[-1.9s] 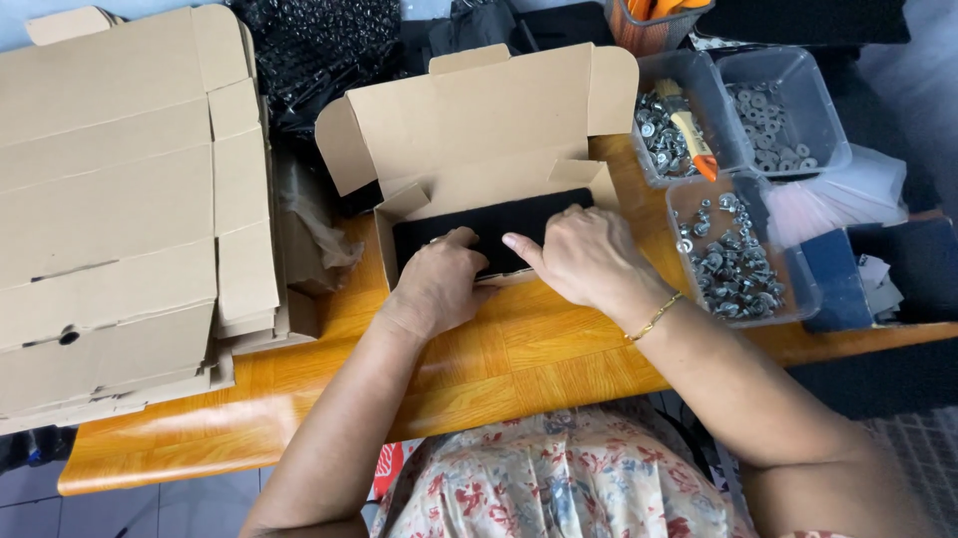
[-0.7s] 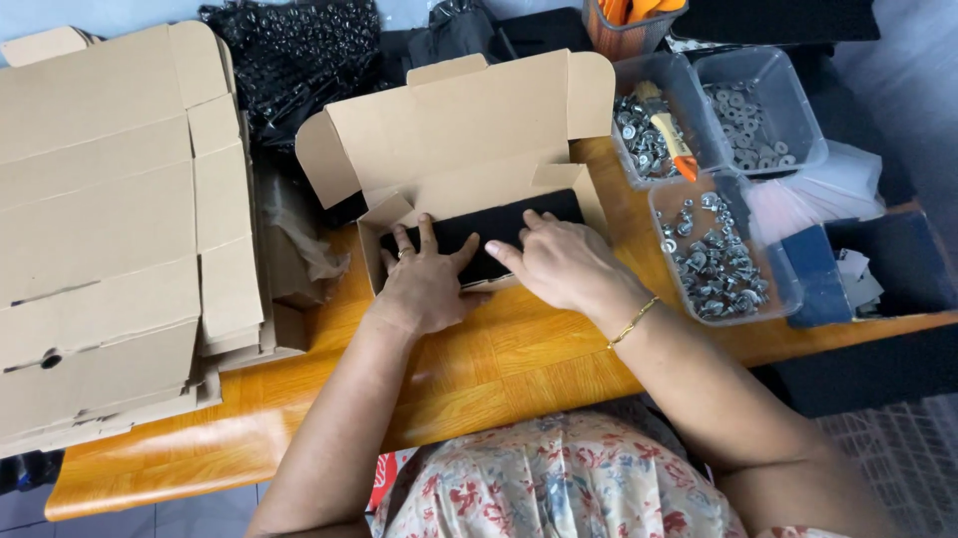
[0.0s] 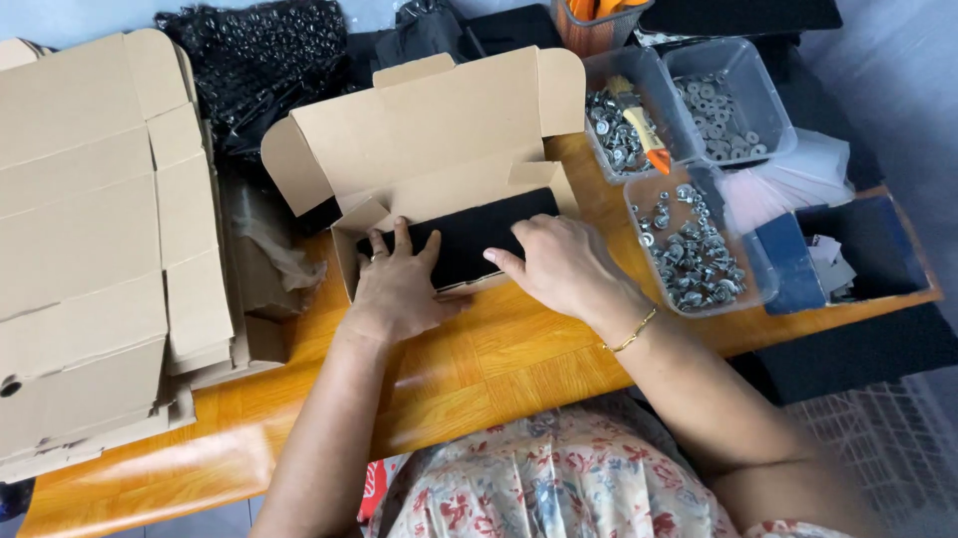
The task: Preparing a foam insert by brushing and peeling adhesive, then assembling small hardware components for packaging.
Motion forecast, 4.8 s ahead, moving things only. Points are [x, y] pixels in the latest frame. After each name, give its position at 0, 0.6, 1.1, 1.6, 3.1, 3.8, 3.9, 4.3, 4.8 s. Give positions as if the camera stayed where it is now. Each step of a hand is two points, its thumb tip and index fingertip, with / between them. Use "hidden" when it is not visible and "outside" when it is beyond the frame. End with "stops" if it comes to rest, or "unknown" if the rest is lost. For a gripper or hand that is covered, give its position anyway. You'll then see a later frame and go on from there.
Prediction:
left hand: [472, 308]/[439, 236] [483, 248]/[463, 197] [523, 224]/[516, 186] [501, 227]/[498, 206] [493, 220]/[494, 206] stops
right hand: [493, 252]/[513, 236] [708, 240]/[693, 236] [645, 238]/[642, 225] [637, 216]/[630, 208] [671, 215]/[666, 200] [664, 213]/[656, 205] [667, 211]/[658, 200] [662, 215]/[651, 210] [659, 212]/[659, 207]

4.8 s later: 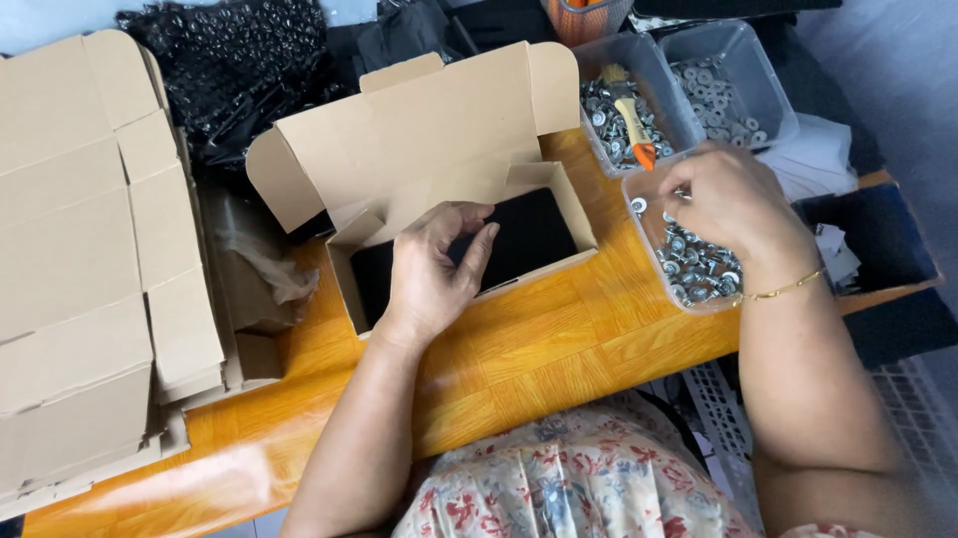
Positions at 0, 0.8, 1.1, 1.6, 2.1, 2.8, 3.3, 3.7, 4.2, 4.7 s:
small metal bolt with washer and nut: [638, 205] [656, 203] [653, 204] [656, 207] [660, 207] [485, 214] [459, 206] [457, 206] [460, 207] [463, 218]
left hand: [490, 227]/[490, 217] [493, 229]/[493, 214] [492, 229]/[495, 214] [492, 228]/[493, 214] [490, 228]/[493, 214] [481, 220]/[482, 206] [459, 209]/[458, 203] [448, 204]/[453, 200] [452, 210]/[456, 204] [461, 227]/[461, 225]
right hand: [659, 209]/[659, 204] [651, 204]/[640, 196] [652, 207]/[642, 202] [653, 218]/[646, 200] [654, 214]/[649, 199] [484, 215]/[474, 196] [469, 216]/[455, 208] [462, 194]/[455, 209] [469, 208]/[460, 202] [470, 226]/[466, 209]

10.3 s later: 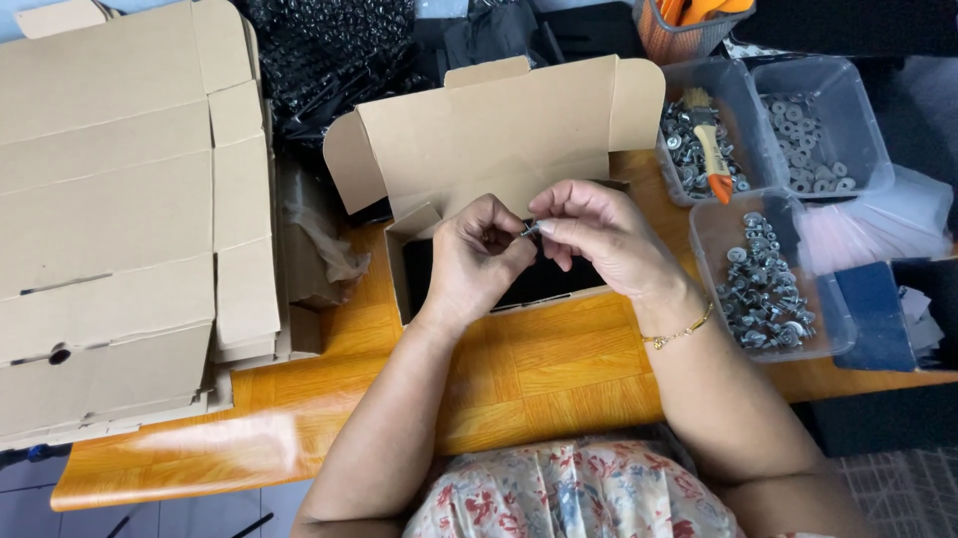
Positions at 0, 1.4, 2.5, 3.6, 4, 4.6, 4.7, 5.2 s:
small metal bolt with washer and nut: [530, 229] [530, 229] [532, 212] [534, 214] [535, 220] [532, 226] [523, 219] [513, 215]
left hand: [524, 245]/[521, 235] [521, 239]/[522, 229] [526, 228]/[518, 225] [532, 226]/[527, 218] [530, 216]/[534, 215] [523, 217]/[529, 217] [513, 211]/[520, 206] [509, 217]/[522, 210]
right hand: [541, 225]/[536, 214] [543, 229]/[530, 216] [542, 207]/[541, 201] [536, 225]/[542, 200] [528, 228]/[537, 208] [529, 234]/[530, 215] [543, 244]/[540, 214] [553, 229]/[546, 216]

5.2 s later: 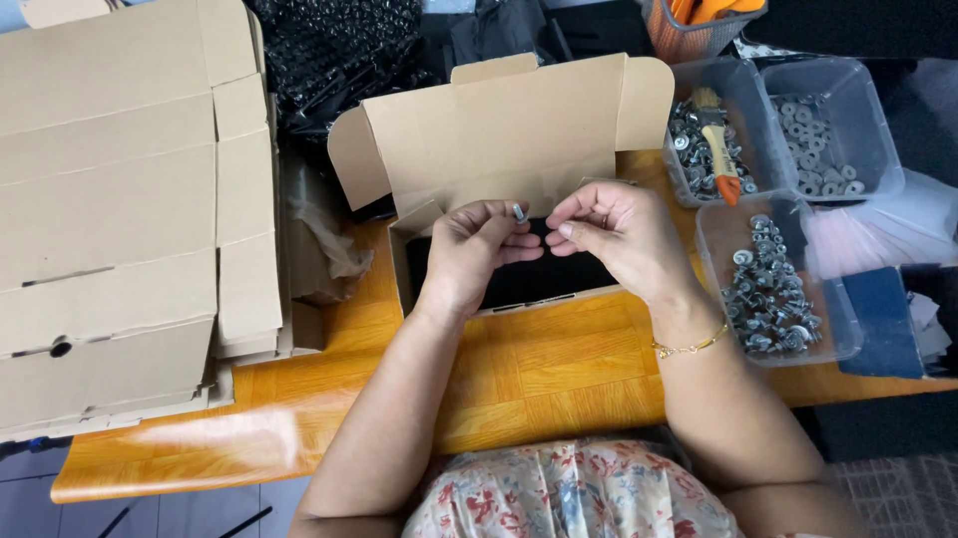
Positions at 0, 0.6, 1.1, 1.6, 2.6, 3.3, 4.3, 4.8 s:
left hand: [514, 216]/[527, 209] [526, 225]/[530, 207] [526, 233]/[530, 211] [523, 237]/[530, 216] [524, 233]/[527, 216] stops
right hand: [558, 229]/[551, 215] [555, 222]/[554, 208] [546, 221]/[546, 207] [532, 221]/[529, 214] [535, 225]/[520, 219] [536, 222]/[527, 219] [541, 220]/[533, 211] [537, 222]/[532, 209]

